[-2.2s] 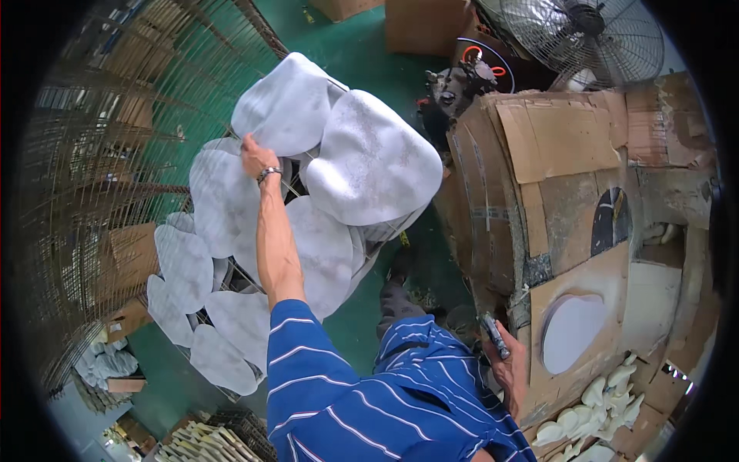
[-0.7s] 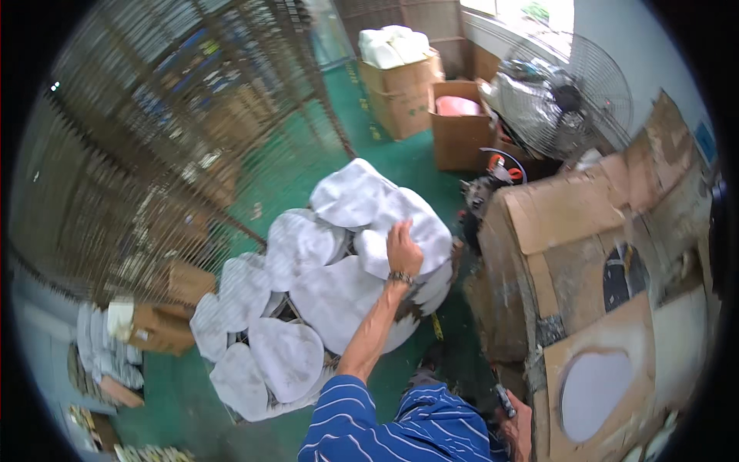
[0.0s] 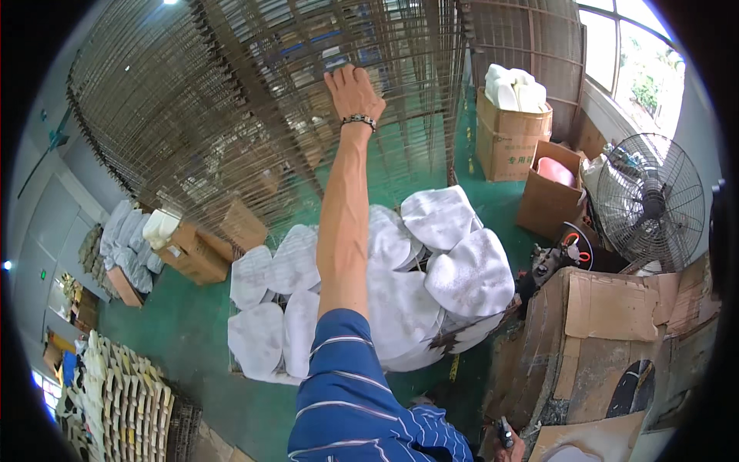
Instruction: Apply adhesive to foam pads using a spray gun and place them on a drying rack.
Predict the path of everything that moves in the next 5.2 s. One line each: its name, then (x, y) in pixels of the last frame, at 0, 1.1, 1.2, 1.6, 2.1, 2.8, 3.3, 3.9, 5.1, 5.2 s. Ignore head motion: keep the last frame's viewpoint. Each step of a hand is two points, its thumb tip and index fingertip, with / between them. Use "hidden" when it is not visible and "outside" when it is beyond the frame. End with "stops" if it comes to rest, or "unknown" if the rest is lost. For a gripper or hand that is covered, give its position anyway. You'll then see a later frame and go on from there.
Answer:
metal spray gun: (505, 433) outside outside outside outside outside outside outside outside outside
white saddle-shaped foam pad: (572, 455) (572, 455) (572, 455) (572, 455) (572, 455) (572, 455) (572, 455) (572, 455) (572, 455) outside
wire drying rack shelf: (294, 133) (399, 335) (471, 357) stops
left hand: (367, 92)/(362, 76) (441, 402)/(447, 391) (416, 407)/(414, 395) (431, 383)/(426, 382) (466, 396)/(468, 391) (460, 396)/(463, 391) (444, 392)/(444, 392) (461, 401)/(463, 396) (549, 444)/(560, 436) (550, 445)/(560, 437)
right hand: (497, 436)/(504, 420) outside outside unknown

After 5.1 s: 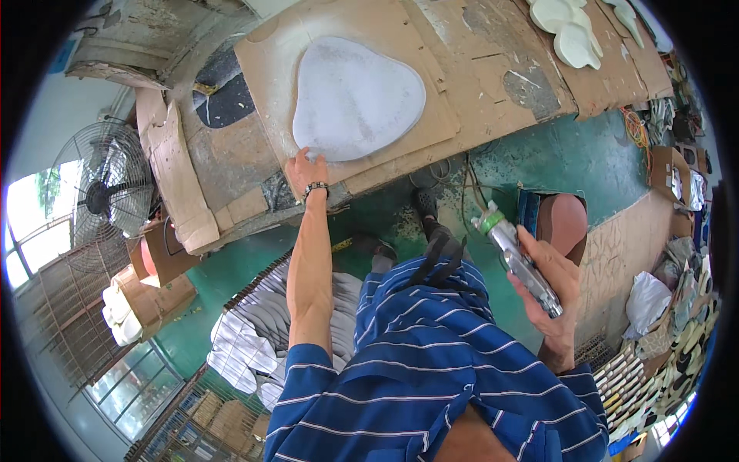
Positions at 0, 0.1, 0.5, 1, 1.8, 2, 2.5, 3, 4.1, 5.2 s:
metal spray gun: (518, 262) (510, 274) (544, 229) (512, 213) (330, 304) (311, 329) (319, 357) (326, 354) (356, 291) (457, 271)
white saddle-shaped foam pad: (356, 99) (356, 100) (355, 94) (262, 51) outside outside outside (383, 455) (365, 437) hidden
wire drying rack shelf: (275, 352) (275, 352) (275, 352) (275, 352) (275, 352) (275, 352) (275, 352) (275, 352) (316, 396) (300, 375)
left hand: (320, 157)/(306, 150) (320, 158)/(306, 150) (313, 147)/(310, 142) (217, 103)/(205, 73) outside outside outside (398, 445)/(407, 445) (397, 392)/(401, 391) (341, 329)/(330, 327)
right hand: (512, 288)/(520, 232) (514, 305)/(508, 242) (540, 247)/(544, 197) (509, 229)/(502, 186) (336, 314)/(317, 298) (323, 334)/(303, 324) (327, 361)/(314, 353) (332, 358)/(323, 350) (364, 289)/(346, 288) (461, 289)/(452, 256)

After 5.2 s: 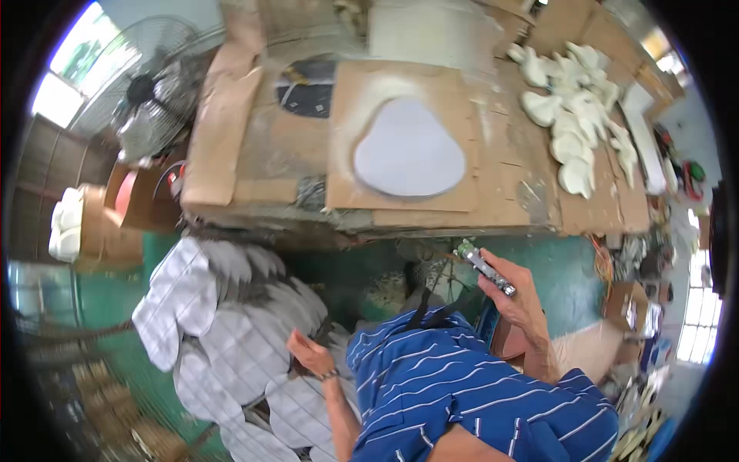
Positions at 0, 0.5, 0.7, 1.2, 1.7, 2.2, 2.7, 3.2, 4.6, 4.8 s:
metal spray gun: (485, 268) (525, 258) (536, 239) (543, 260) (520, 226) (530, 275) (538, 233) (543, 251) (291, 120) (296, 121)
left hand: (307, 339)/(297, 332) (340, 308)/(338, 302) (343, 325)/(341, 322) (343, 309)/(341, 305) (344, 317)/(342, 313) (344, 309)/(343, 306) (348, 316)/(347, 313) (348, 309)/(347, 305) (209, 190)/(207, 188) (208, 185)/(207, 184)
right hand: (484, 286)/(485, 253) (520, 271)/(527, 239) (529, 254)/(539, 221) (535, 272)/(543, 238) (514, 237)/(522, 206) (523, 282)/(532, 253) (530, 246)/(541, 213) (538, 261)/(543, 234) (289, 128)/(294, 122) (294, 127)/(298, 122)

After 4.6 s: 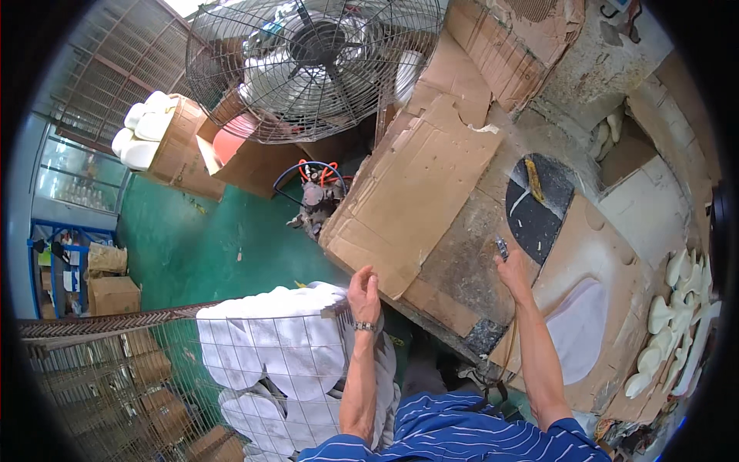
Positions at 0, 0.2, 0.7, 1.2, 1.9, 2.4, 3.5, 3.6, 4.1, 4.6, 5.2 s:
metal spray gun: (502, 249) (504, 250) (502, 249) (469, 173) (476, 189) stops
left hand: (372, 274)/(368, 265) (372, 265)/(369, 258) (382, 247)/(379, 239) (345, 166)/(338, 156) (348, 114)/(337, 109) (352, 110)/(345, 104) (355, 111)/(344, 105) (357, 111)/(345, 105) (358, 119)/(344, 112) (357, 119)/(340, 113) (356, 121)/(338, 115)
right hand: (497, 259)/(503, 251) (500, 259)/(505, 252) (494, 253)/(504, 246) (461, 189)/(481, 166) (464, 204)/(484, 180) (462, 204)/(487, 183) stops

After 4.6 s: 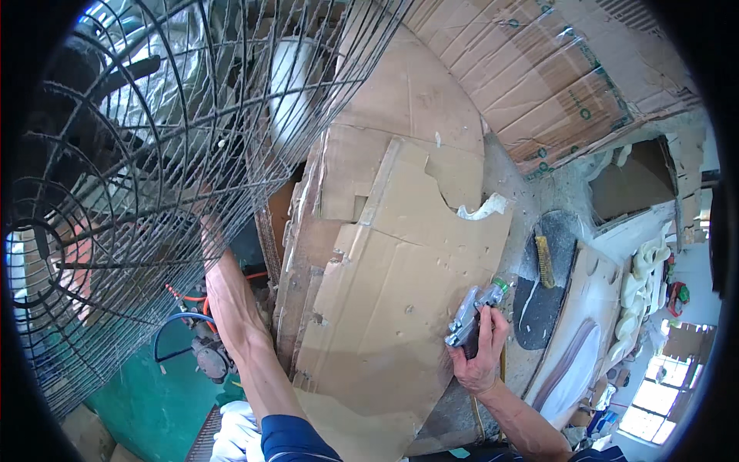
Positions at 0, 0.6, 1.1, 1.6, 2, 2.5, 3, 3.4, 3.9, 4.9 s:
metal spray gun: (472, 315) (471, 317) (470, 316) (463, 301) (535, 410) outside outside outside outside outside
left hand: (220, 184)/(193, 180) (221, 185)/(191, 183) (224, 182)/(190, 182) (243, 253)/(233, 253) outside/(311, 461) outside/(421, 461) (428, 451)/(422, 447) (424, 456)/(424, 454) (435, 447)/(432, 444) (517, 401)/(521, 393)
right hand: (447, 345)/(487, 307) (448, 344)/(485, 309) (446, 342)/(483, 307) (445, 327)/(480, 294) (527, 424)/(544, 397) outside/(604, 461) outside outside outside outside

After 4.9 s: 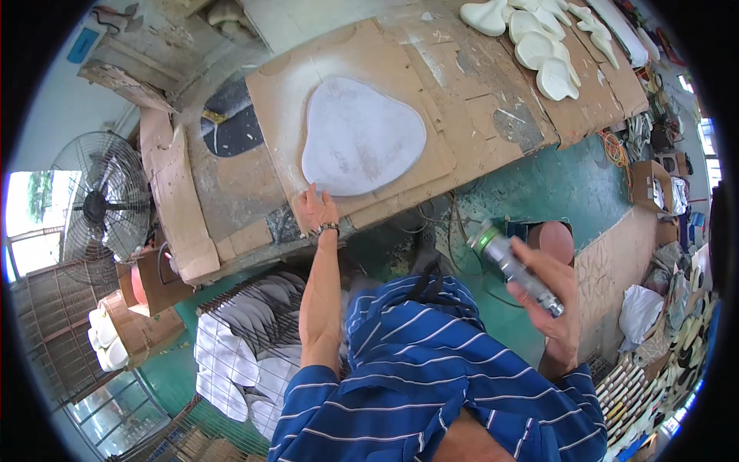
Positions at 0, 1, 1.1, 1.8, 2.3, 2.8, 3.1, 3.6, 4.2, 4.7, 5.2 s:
metal spray gun: (516, 270) (551, 252) (545, 246) (440, 245) (323, 307) (297, 325) (286, 312) (272, 343) (284, 346) (352, 311) (477, 248)
white saddle-shaped foam pad: (361, 139) (359, 132) (355, 123) (209, 308) (203, 391) (215, 387) (223, 379) (255, 437) (357, 443) (355, 450) hidden
left hand: (325, 195)/(312, 185) (323, 167)/(323, 160) (322, 143)/(323, 130) (216, 356)/(196, 329) (206, 421)/(191, 407) (229, 424)/(224, 417) (239, 413)/(233, 408) outside (394, 448)/(391, 453) outside/(401, 461) (315, 318)/(301, 312)
right hand: (511, 285)/(516, 239) (545, 269)/(549, 231) (535, 259)/(537, 224) (447, 262)/(434, 243) (331, 320)/(315, 301) (306, 336)/(287, 315) (300, 323)/(301, 317) (284, 353)/(284, 342) (297, 355)/(282, 341) (367, 319)/(339, 304) (476, 264)/(469, 223)

